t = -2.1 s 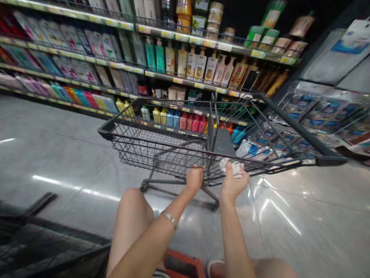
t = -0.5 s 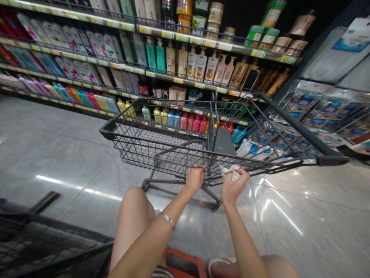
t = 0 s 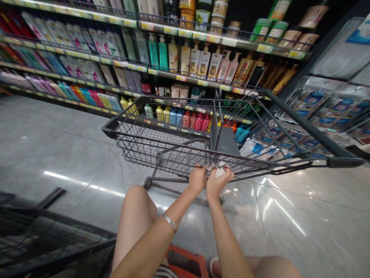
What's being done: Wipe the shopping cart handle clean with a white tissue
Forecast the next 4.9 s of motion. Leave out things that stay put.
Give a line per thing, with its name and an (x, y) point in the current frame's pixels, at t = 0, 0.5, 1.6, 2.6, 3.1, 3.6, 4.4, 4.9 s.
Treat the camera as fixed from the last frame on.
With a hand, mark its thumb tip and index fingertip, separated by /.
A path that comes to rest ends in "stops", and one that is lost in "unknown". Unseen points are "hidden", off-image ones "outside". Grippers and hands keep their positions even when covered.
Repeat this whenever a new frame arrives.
crumpled white tissue: (220, 171) (211, 177) hidden (219, 178) (210, 188) (214, 186) (222, 182) (215, 190)
right hand: (215, 170)/(221, 167) (209, 180)/(209, 177) unknown

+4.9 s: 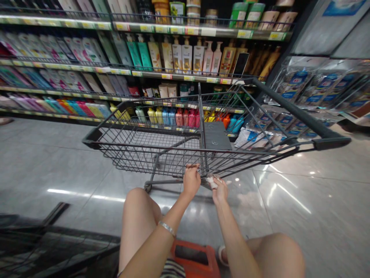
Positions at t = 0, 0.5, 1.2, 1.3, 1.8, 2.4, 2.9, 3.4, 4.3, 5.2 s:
crumpled white tissue: (212, 182) (210, 186) (218, 178) (222, 176) (245, 169) (226, 175) (216, 178) (199, 176) stops
left hand: (195, 173)/(201, 165) (196, 174)/(200, 167) (195, 174)/(200, 164) (195, 174)/(200, 164) (196, 174)/(200, 164) (195, 177)/(199, 163) (182, 176)/(185, 163) (186, 178)/(187, 163) stops
right hand: (214, 178)/(218, 179) (211, 181)/(214, 182) (217, 176)/(221, 175) (220, 174)/(224, 175) (243, 166)/(247, 168) (221, 174)/(224, 173) (213, 177)/(216, 177) (197, 177)/(201, 175) stops

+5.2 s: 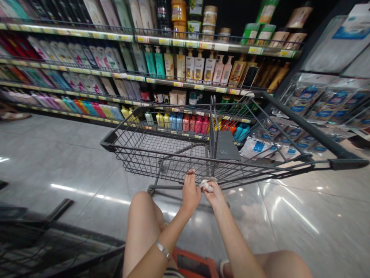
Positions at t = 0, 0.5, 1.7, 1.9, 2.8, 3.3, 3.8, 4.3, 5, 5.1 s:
crumpled white tissue: (206, 185) hidden (214, 179) (214, 180) (198, 183) (200, 184) (212, 177) (233, 177) (233, 179) (226, 182)
grey wire shopping cart: (208, 147) (207, 146) (207, 147) (206, 148) (207, 147) (208, 148) (208, 147) (208, 146) (218, 150) (219, 150)
left hand: (194, 186)/(195, 170) (194, 188)/(194, 171) (193, 187)/(195, 169) (193, 187)/(195, 170) (192, 191)/(195, 171) (191, 189)/(195, 171) (193, 189)/(197, 171) (202, 190)/(206, 174) (200, 195)/(207, 179) (200, 194)/(208, 179)

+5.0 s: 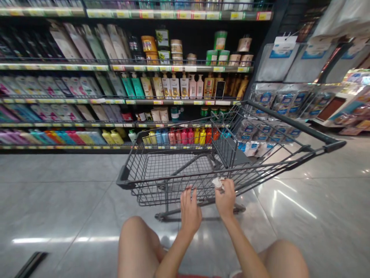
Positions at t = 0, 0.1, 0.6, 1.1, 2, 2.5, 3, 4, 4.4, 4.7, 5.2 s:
crumpled white tissue: (218, 183) (214, 187) (213, 198) (210, 202) (217, 194) (208, 197) (211, 204) (212, 192) (211, 193) (211, 195) (211, 198)
grey wire shopping cart: (202, 158) (203, 158) (207, 161) stops
left hand: (192, 206)/(196, 188) (192, 205)/(197, 188) (197, 206)/(201, 188) (198, 206)/(202, 189) (197, 206)/(203, 188) (202, 203)/(202, 189) (201, 205)/(202, 189) stops
right hand: (219, 186)/(217, 184) (216, 189)/(212, 187) (214, 199)/(213, 196) (209, 196)/(214, 196) (217, 191)/(219, 192) (202, 194)/(206, 196) (206, 200)/(208, 202) (213, 189)/(217, 190) (213, 189)/(217, 189) (213, 191)/(216, 191) (210, 197)/(213, 195)

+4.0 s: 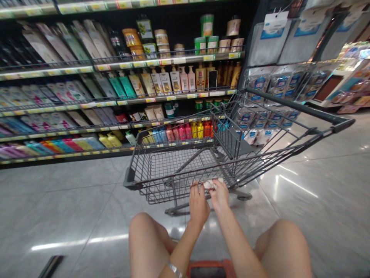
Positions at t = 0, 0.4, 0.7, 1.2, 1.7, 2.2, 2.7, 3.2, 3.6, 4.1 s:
crumpled white tissue: (212, 184) (211, 185) (212, 187) (212, 189) (210, 192) (213, 189) (221, 184) (218, 189) (216, 192) (214, 193)
right hand: (212, 181)/(217, 181) (212, 181)/(217, 181) (213, 183)/(216, 182) (210, 188)/(214, 187) (210, 189)/(213, 188) (214, 189)/(217, 186) (218, 182)/(223, 182) (216, 189)/(221, 188) stops

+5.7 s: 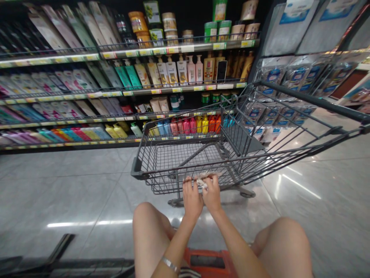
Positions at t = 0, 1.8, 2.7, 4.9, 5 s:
left hand: (195, 192)/(196, 179) (190, 194)/(197, 179) (186, 196)/(189, 180) (193, 196)/(195, 181) (195, 196)/(197, 181)

